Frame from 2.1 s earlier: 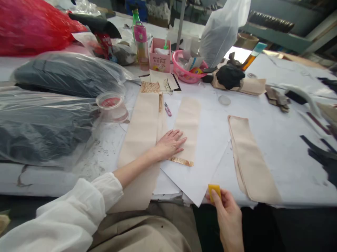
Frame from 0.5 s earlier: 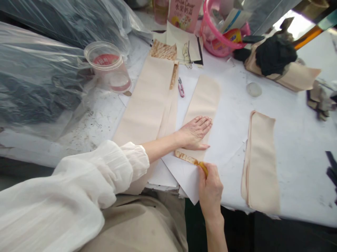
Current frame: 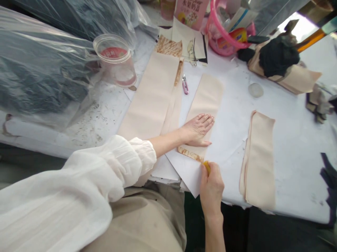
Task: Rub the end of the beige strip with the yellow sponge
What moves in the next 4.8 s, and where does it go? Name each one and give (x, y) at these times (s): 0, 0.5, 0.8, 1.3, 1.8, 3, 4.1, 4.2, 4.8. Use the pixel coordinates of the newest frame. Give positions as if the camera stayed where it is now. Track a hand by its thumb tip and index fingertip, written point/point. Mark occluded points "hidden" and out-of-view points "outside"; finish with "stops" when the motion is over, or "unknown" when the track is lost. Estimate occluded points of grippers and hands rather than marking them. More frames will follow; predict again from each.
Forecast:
yellow sponge: (207, 167) (207, 172) (206, 152) (208, 154) (207, 151) (211, 156) (208, 161) (207, 168) (205, 170)
right hand: (205, 166)/(202, 166) (205, 168)/(204, 169) (207, 151)/(206, 153) (208, 154)/(208, 155) (209, 151)/(209, 154) (210, 155)/(211, 157) (208, 158)/(208, 161) (203, 165)/(203, 167) (202, 167)/(202, 169)

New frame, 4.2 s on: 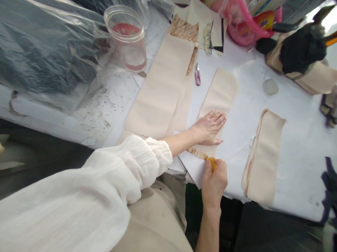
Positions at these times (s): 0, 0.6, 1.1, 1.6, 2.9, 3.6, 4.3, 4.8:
yellow sponge: (213, 163) (211, 165) (212, 155) (213, 149) (215, 156) (212, 162) (210, 169) (212, 163)
right hand: (209, 160)/(208, 162) (208, 162)/(207, 163) (212, 151)/(210, 152) (214, 148)/(213, 149) (211, 151)/(211, 154) (210, 159)/(209, 161) (208, 167)/(206, 171) (208, 163)/(207, 165)

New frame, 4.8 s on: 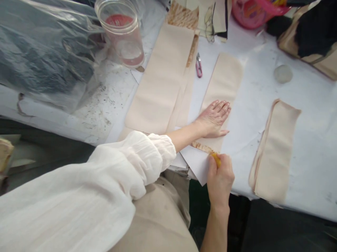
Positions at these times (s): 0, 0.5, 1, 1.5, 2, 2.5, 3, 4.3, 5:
yellow sponge: (216, 159) (215, 165) (216, 165) (219, 170) (227, 151) (227, 168) (230, 166) (234, 157) (231, 168)
left hand: (227, 132)/(229, 109) (227, 129)/(227, 107) (227, 128)/(227, 106) (227, 130)/(227, 107) (226, 131)/(229, 114) (232, 138)/(232, 112) stops
right hand: (213, 159)/(212, 161) (212, 159)/(210, 162) (215, 159)/(214, 161) (216, 165)/(215, 169) (224, 147)/(223, 148) (224, 162)/(224, 163) (225, 158)/(225, 159) (226, 154)/(227, 156) (227, 163)/(228, 165)

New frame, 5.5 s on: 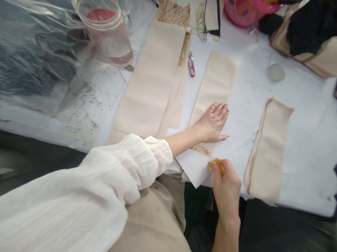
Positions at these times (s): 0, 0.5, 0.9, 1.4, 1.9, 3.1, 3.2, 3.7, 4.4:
yellow sponge: (219, 166) (217, 164) (219, 160) (218, 156) (223, 153) (236, 168) (224, 155) (213, 151) (198, 145)
left hand: (228, 135)/(229, 110) (229, 136)/(229, 111) (229, 136)/(230, 110) (229, 136)/(230, 111) (229, 137)/(230, 111) (228, 134)/(229, 110) (229, 134)/(229, 110) (219, 131)/(223, 108) (220, 133)/(225, 111)
right hand: (217, 161)/(216, 164) (216, 161)/(215, 164) (214, 157)/(213, 160) (215, 151)/(213, 153) (221, 150)/(222, 151) (231, 161)/(232, 161) (222, 151)/(222, 152) (211, 151)/(209, 152) (198, 141)/(196, 140)

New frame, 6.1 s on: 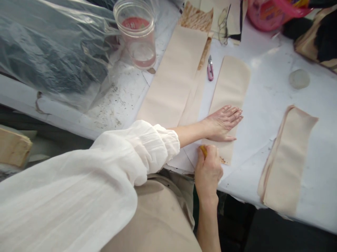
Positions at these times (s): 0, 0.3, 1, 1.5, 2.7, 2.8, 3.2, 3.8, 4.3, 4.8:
yellow sponge: (204, 150) (211, 147) (207, 147) (206, 146) (205, 164) (212, 172) (204, 162) (218, 173) (206, 151) (203, 154)
right hand: (203, 149)/(200, 150) (209, 147)/(208, 148) (205, 145)/(203, 146) (205, 144)/(206, 145) (201, 162)/(201, 164) (209, 166)/(210, 166) (202, 160)/(200, 161) (212, 167)/(213, 167) (202, 149)/(202, 148) (199, 152)/(199, 152)

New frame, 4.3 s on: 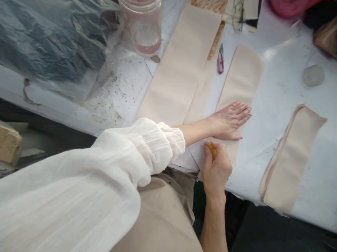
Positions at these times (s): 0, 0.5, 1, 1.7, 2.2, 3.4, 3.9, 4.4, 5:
yellow sponge: (212, 149) (209, 152) (213, 155) (225, 170) (228, 167) (224, 152) (230, 172) (223, 171) (237, 165)
right hand: (208, 148)/(207, 146) (205, 150)/(204, 150) (210, 153)/(208, 153) (217, 161)/(220, 161) (219, 159)/(223, 159) (221, 152)/(221, 151) (222, 163)/(224, 164) (220, 164)/(220, 163) (225, 159)/(230, 157)

